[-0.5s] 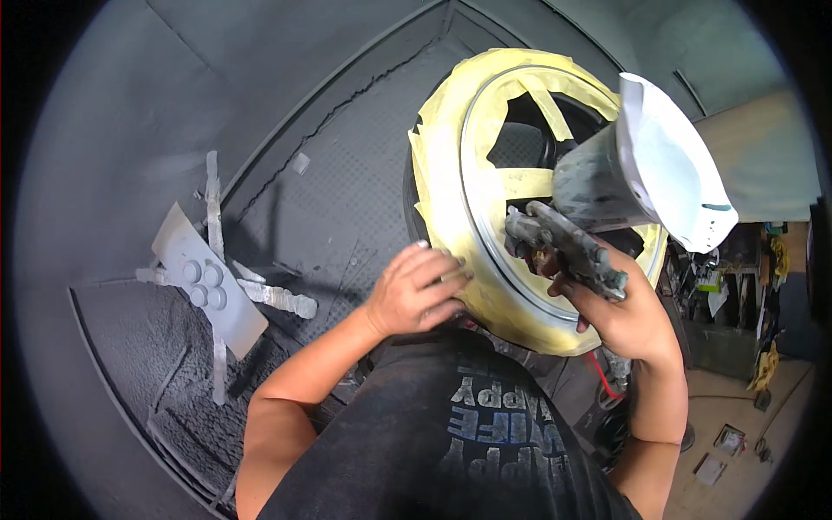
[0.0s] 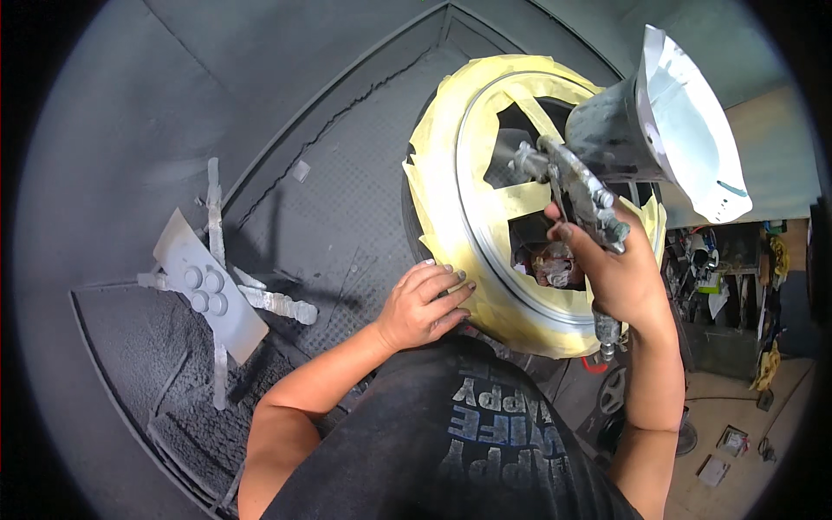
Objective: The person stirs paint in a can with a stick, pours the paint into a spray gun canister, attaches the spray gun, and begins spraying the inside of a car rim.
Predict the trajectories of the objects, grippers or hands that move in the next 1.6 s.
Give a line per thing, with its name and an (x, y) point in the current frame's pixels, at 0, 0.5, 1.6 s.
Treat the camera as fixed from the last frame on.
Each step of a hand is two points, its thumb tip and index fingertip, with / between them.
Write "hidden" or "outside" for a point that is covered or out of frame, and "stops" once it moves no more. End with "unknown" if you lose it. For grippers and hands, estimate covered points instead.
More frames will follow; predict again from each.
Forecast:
spray gun with paint cup: (605, 169) (592, 184) (604, 158)
left hand: (460, 314)/(470, 291) (474, 340)/(492, 321) (463, 329)/(483, 310)
right hand: (566, 235)/(556, 210) (560, 257)/(547, 228) (565, 228)/(557, 190)

